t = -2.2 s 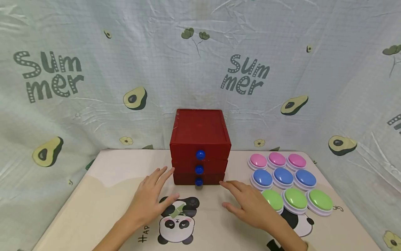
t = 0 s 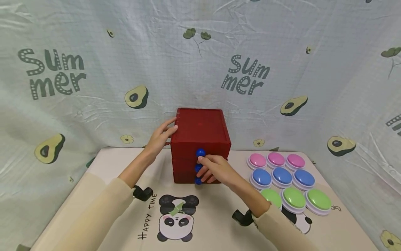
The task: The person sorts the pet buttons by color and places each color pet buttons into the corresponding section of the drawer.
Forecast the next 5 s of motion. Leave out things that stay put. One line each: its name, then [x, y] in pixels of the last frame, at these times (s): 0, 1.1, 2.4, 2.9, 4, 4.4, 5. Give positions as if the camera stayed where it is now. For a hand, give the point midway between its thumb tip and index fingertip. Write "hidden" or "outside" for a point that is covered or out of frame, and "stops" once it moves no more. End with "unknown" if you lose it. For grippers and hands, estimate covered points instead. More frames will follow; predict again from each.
red drawer with blue knob: [200, 151] [200, 150] [201, 155] [201, 161] [200, 166] [200, 166] [200, 171]
right hand: [195, 161] [193, 160] [193, 164] [194, 174] [198, 178] [198, 178] [198, 187]

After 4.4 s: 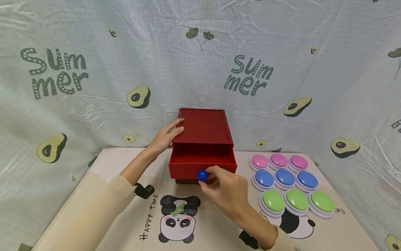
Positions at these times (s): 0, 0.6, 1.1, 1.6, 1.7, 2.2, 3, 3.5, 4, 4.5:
red drawer with blue knob: [202, 167] [202, 172] [203, 174] stops
right hand: [200, 179] [200, 188] [201, 194] [201, 197] [201, 197] [203, 197] [257, 152] [259, 146] [252, 155] [252, 160]

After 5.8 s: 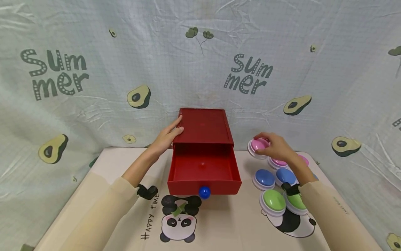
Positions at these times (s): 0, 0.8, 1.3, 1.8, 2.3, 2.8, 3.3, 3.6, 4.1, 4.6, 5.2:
pink pet button: [259, 147] [248, 133] [227, 138] [205, 149] [197, 154] [192, 155] [191, 163] [191, 166] stops
right hand: [251, 145] [241, 133] [220, 138] [198, 149] [190, 155] [185, 156] [183, 163] [184, 166] stops

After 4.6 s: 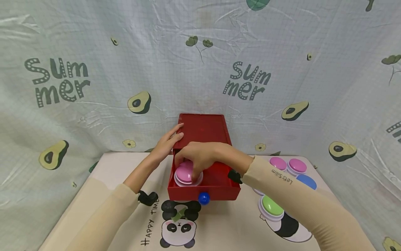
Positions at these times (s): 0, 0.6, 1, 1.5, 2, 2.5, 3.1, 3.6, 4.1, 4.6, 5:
pink pet button: [278, 164] [278, 164] [278, 164] [278, 164] [278, 164] [278, 164] [278, 164] [280, 162] [280, 162] [280, 158] [281, 153]
right hand: [181, 175] [180, 174] [184, 164] [210, 143] [247, 141] [265, 149] [269, 160] [271, 163] [270, 163] [269, 157] [269, 152]

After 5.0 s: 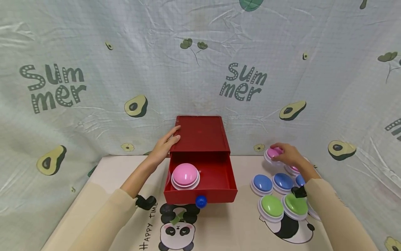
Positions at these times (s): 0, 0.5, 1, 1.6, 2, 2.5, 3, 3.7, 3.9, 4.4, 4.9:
pink pet button: [274, 155] [273, 151] [267, 145] [251, 144] [229, 150] [214, 159] [211, 165] [212, 171] stops
right hand: [268, 153] [265, 148] [259, 143] [244, 142] [224, 149] [208, 160] [204, 165] [206, 171] stops

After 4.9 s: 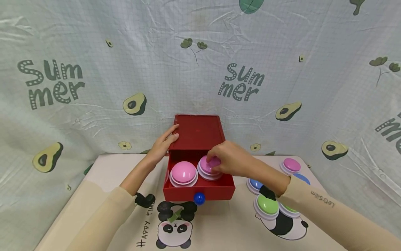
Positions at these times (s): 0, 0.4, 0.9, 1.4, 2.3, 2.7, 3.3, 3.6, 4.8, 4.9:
pink pet button: [291, 166] [291, 166] [291, 166] [291, 166] [291, 166] [291, 166] [290, 164] [290, 164] [281, 153] [280, 152]
right hand: [206, 167] [205, 165] [205, 162] [210, 156] [274, 147] [284, 157] [287, 164] [288, 164] [275, 152] [274, 151]

